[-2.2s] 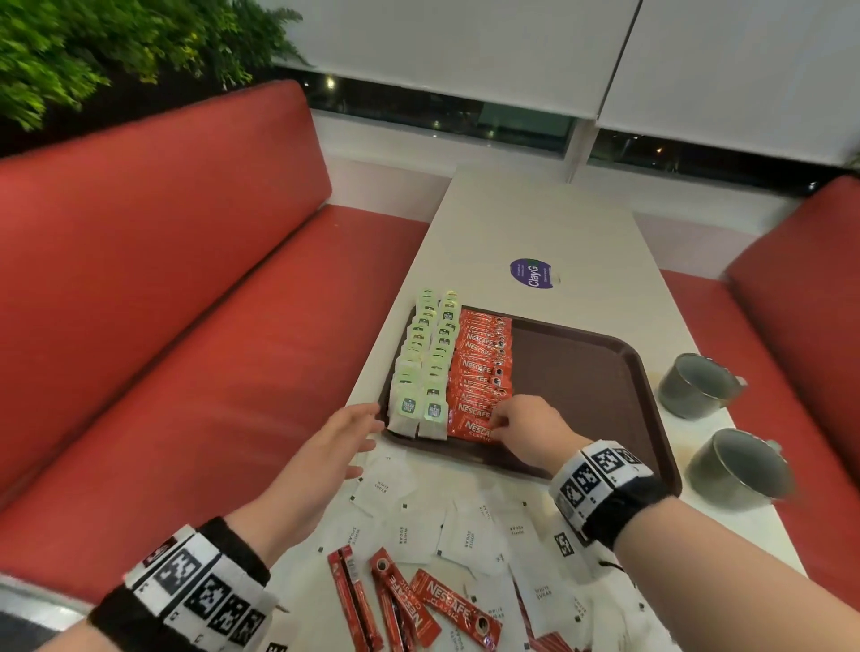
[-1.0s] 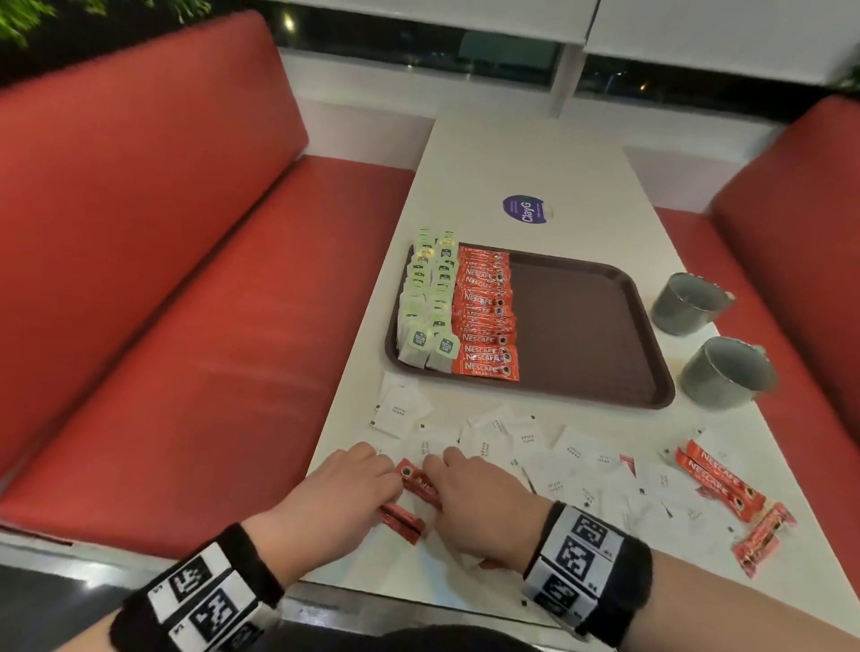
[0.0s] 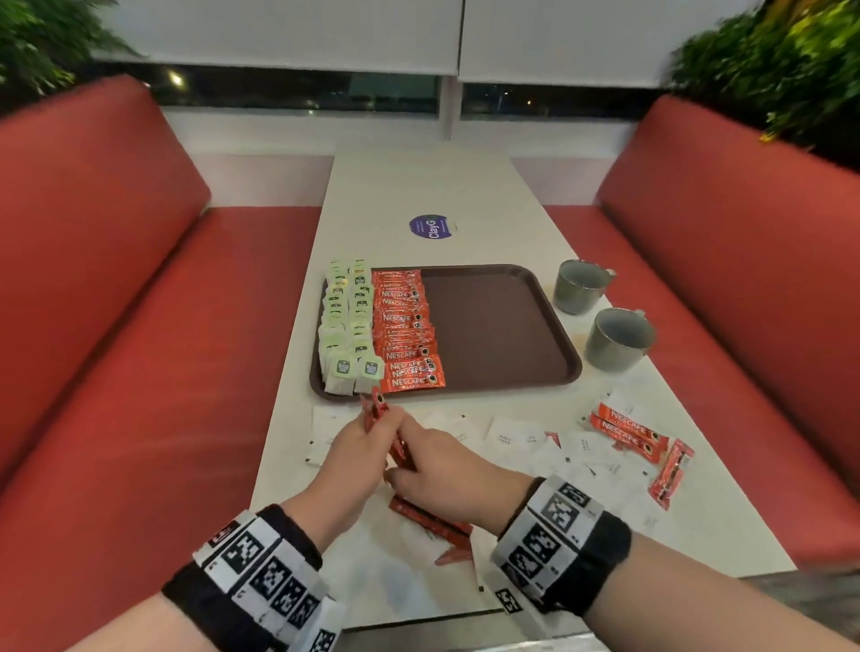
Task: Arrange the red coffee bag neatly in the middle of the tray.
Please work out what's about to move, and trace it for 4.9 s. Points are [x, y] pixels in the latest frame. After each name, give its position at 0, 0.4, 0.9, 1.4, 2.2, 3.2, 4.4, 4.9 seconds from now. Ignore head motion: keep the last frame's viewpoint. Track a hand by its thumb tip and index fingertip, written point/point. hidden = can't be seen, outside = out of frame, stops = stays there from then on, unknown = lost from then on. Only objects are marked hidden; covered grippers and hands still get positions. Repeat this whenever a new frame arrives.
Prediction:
bunch of red coffee sachets: [378, 414] [356, 435] [435, 418] [450, 433] [566, 405] [549, 381] [270, 387] [288, 382]
red Nescafe coffee sachet: [430, 522] [409, 503] [453, 414] hidden hidden hidden hidden hidden
pair of red coffee sachets: [628, 432] [628, 432] [628, 432] [616, 419] [583, 418] hidden hidden hidden
red Nescafe coffee sachet: [671, 472] [671, 472] [671, 472] [671, 472] [671, 472] [599, 383] [406, 382] [402, 371]
left hand: [400, 406]/[410, 420] [380, 426]/[380, 430] [466, 406]/[453, 419] [467, 412]/[466, 416] [590, 398]/[587, 408] [593, 383]/[584, 381] [288, 363]/[285, 365] [306, 360]/[308, 363]
right hand: [390, 465]/[380, 423] [443, 498]/[438, 499] [454, 438]/[472, 432] [626, 429]/[632, 421] [580, 425]/[579, 377] [643, 354]/[653, 350] [428, 371]/[416, 379] [419, 359]/[414, 365]

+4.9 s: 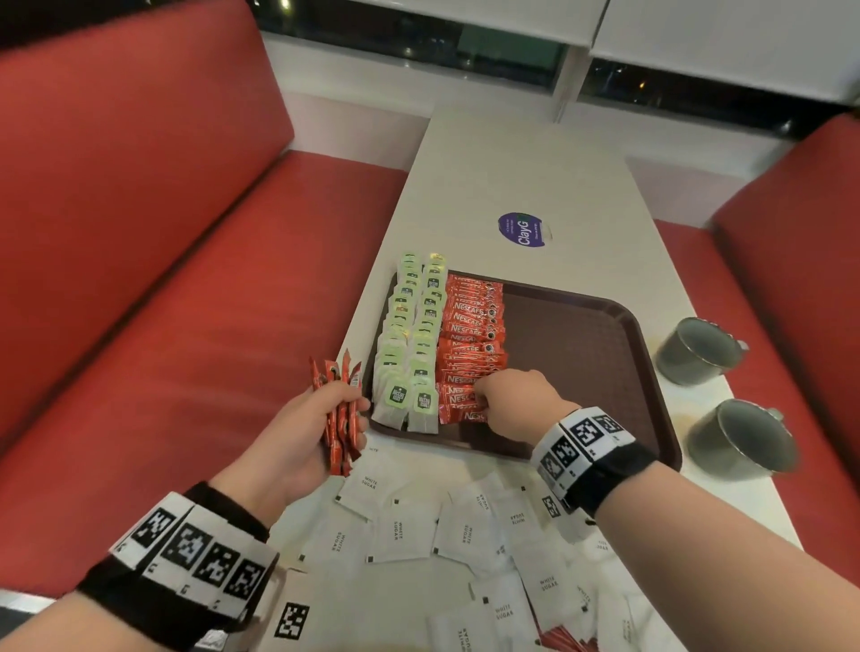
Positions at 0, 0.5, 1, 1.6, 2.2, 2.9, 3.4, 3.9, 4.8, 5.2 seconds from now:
bunch of red coffee sachets: [337, 414] [371, 407] [408, 406] [392, 382] [400, 347] [345, 372] [341, 374] [347, 371] [334, 372] [328, 372]
red Nescafe coffee sachet: hidden hidden [441, 391] [461, 411] [479, 361] [467, 410] [458, 407] [471, 415] stops
left hand: [362, 390]/[363, 391] [394, 383]/[409, 382] [444, 409]/[448, 391] [426, 399]/[430, 377] [441, 367]/[427, 334] [383, 382]/[367, 368] [379, 386]/[360, 373] [385, 385]/[368, 369] [370, 387]/[356, 377] [363, 387]/[346, 377]
right hand: [486, 405]/[479, 409] [463, 403]/[466, 394] [432, 387]/[445, 405] [489, 415]/[466, 395] [472, 374]/[473, 363] [496, 415]/[480, 416] [473, 412]/[466, 409] [511, 403]/[504, 401] [496, 337]/[495, 335] [485, 326]/[481, 331]

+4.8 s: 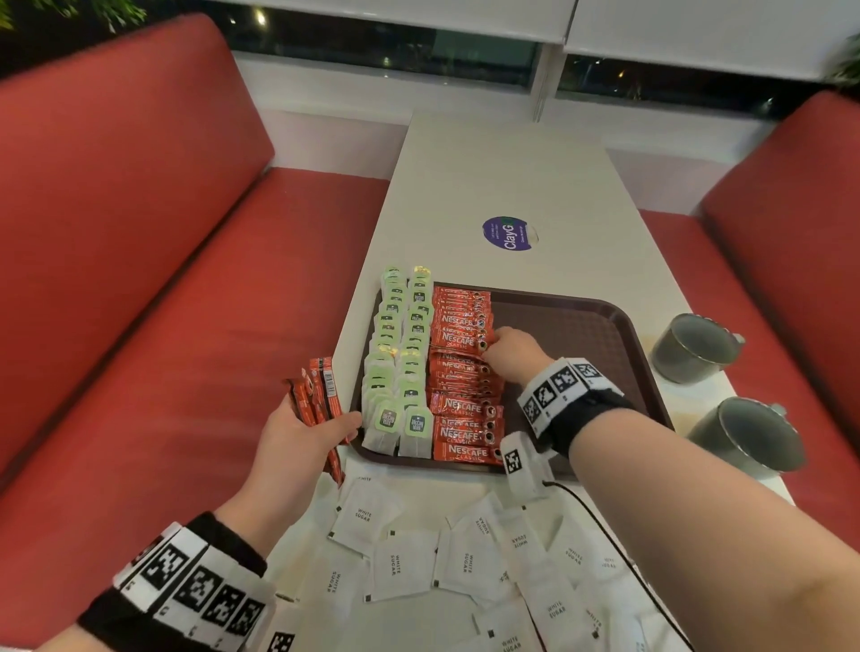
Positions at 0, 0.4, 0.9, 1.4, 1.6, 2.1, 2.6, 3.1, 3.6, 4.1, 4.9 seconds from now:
bunch of red coffee sachets: [317, 403] [311, 404] [306, 407] [328, 407] [390, 417] [400, 436] [407, 419] [376, 424] [335, 433] [374, 429] [413, 438]
red Nescafe coffee sachet: hidden hidden hidden hidden hidden [477, 444] [487, 428] [470, 403] [453, 426] [450, 422] hidden
left hand: [357, 416]/[340, 407] [349, 416]/[331, 407] [344, 417]/[324, 409] [364, 409]/[353, 403] [425, 429]/[427, 408] [447, 422]/[449, 410] [454, 424]/[439, 410] [423, 401]/[402, 413] [368, 404]/[363, 409] [389, 406]/[404, 389] [449, 407]/[458, 424]
right hand: [487, 350]/[486, 346] [474, 338]/[471, 344] [471, 333]/[463, 340] [457, 359]/[451, 356] [425, 401]/[426, 407] [515, 453]/[493, 453] [488, 439]/[497, 424] [485, 403]/[483, 407] [476, 435]/[467, 439] [467, 427]/[459, 416] [506, 410]/[507, 414]

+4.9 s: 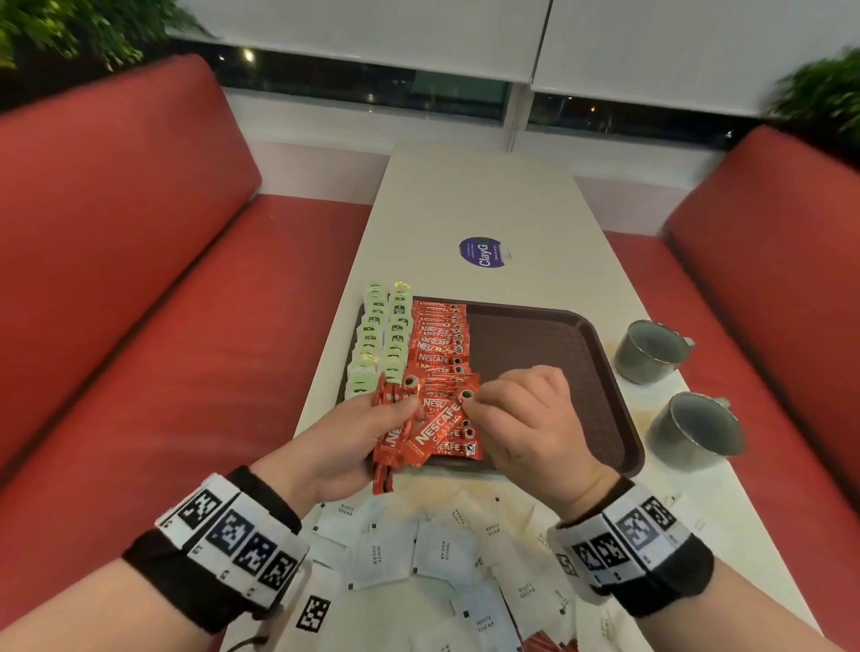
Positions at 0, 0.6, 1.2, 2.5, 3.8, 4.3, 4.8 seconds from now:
bunch of red coffee sachets: [390, 428] [425, 452] [350, 438] [382, 393] [371, 400] [376, 406] [365, 389]
red Nescafe coffee sachet: [438, 425] [433, 477] [435, 431] hidden hidden hidden hidden
red Nescafe coffee sachet: hidden hidden hidden hidden [412, 395] [432, 408] [446, 420]
left hand: [422, 399]/[430, 413] [445, 466]/[451, 452] [373, 409]/[379, 414] [406, 404]/[405, 414] [389, 364]/[413, 352] [403, 404]/[428, 390] [394, 384]/[402, 388]
right hand: [471, 399]/[472, 402] [453, 463]/[447, 460] [454, 431]/[450, 438] [463, 432]/[459, 427] [420, 418]/[425, 421] [501, 408]/[472, 389] [456, 422]/[459, 423]

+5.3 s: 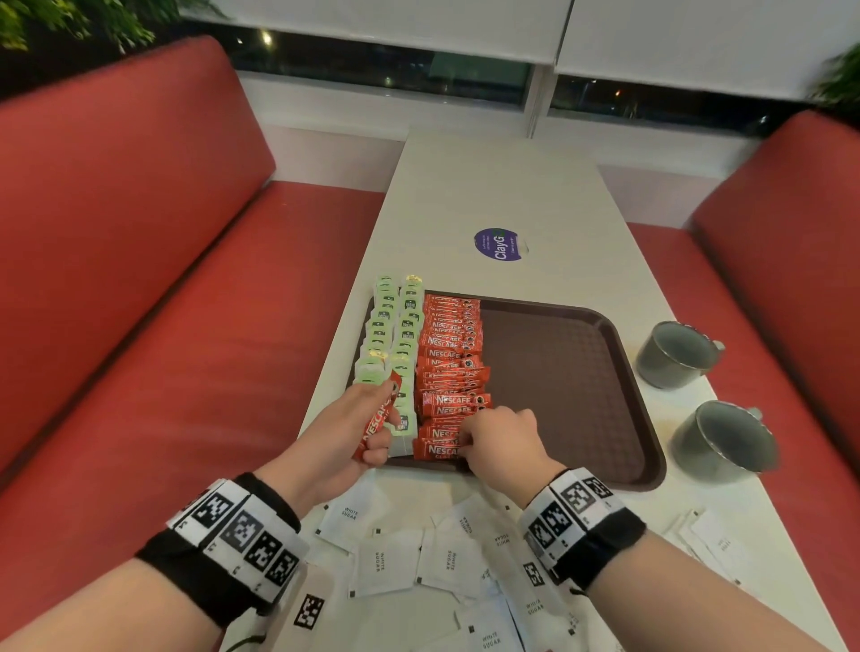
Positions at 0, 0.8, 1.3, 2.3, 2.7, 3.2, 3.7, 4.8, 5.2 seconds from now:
bunch of red coffee sachets: [379, 417] [434, 422] [458, 442] hidden hidden hidden hidden hidden hidden
left hand: [392, 382]/[396, 395] [437, 421]/[436, 414] [444, 447]/[443, 448] [283, 533]/[280, 531] [314, 519]/[315, 513] [336, 495]/[338, 492] [333, 499]/[337, 497] [323, 497]/[323, 498] [315, 493]/[316, 493]
right hand: [470, 438]/[464, 446] [457, 415]/[455, 413] [485, 453]/[478, 458] [435, 366]/[463, 341] [430, 354]/[447, 337] [465, 329]/[451, 361] [487, 366]/[463, 388] [485, 317]/[470, 343] [505, 312]/[504, 339]

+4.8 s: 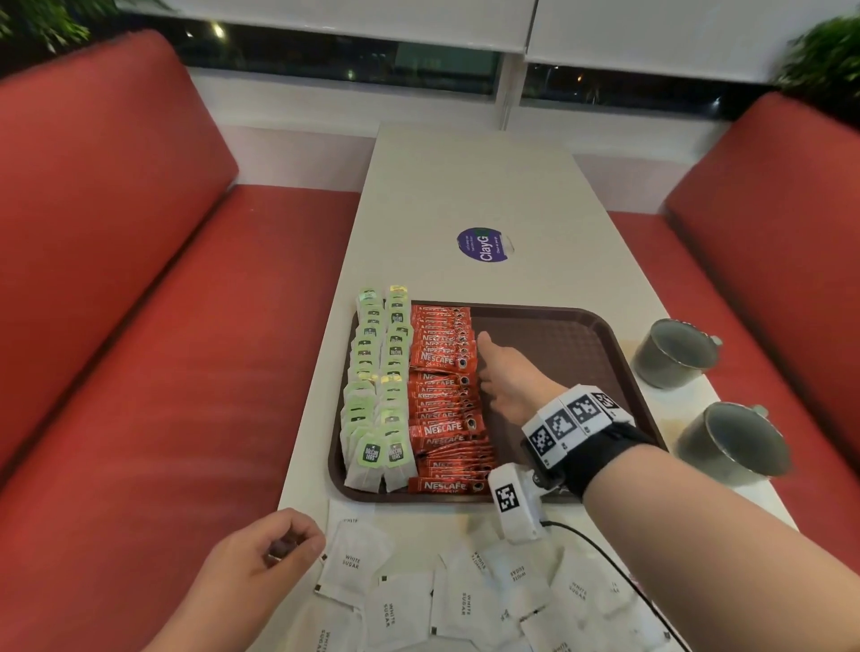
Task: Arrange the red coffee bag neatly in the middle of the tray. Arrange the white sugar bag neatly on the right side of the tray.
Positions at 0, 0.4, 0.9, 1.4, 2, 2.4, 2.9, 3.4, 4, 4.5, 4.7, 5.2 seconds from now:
left hand: [321, 552]/[321, 556] [311, 548]/[313, 552] [354, 543]/[355, 549] [323, 561]/[325, 569] [326, 551]/[329, 556] [318, 561]/[320, 563] [295, 555]/[290, 557] [371, 597]/[381, 602] [378, 443]/[388, 409] [369, 447]/[369, 419] [399, 444]/[387, 409] outside/[596, 611]
right hand: [481, 332]/[465, 358] [502, 324]/[501, 350] [481, 410]/[466, 417] [452, 405]/[454, 374] [449, 467]/[437, 457] [433, 361]/[438, 356] [454, 331]/[445, 327] [785, 616]/[754, 593] outside outside outside outside

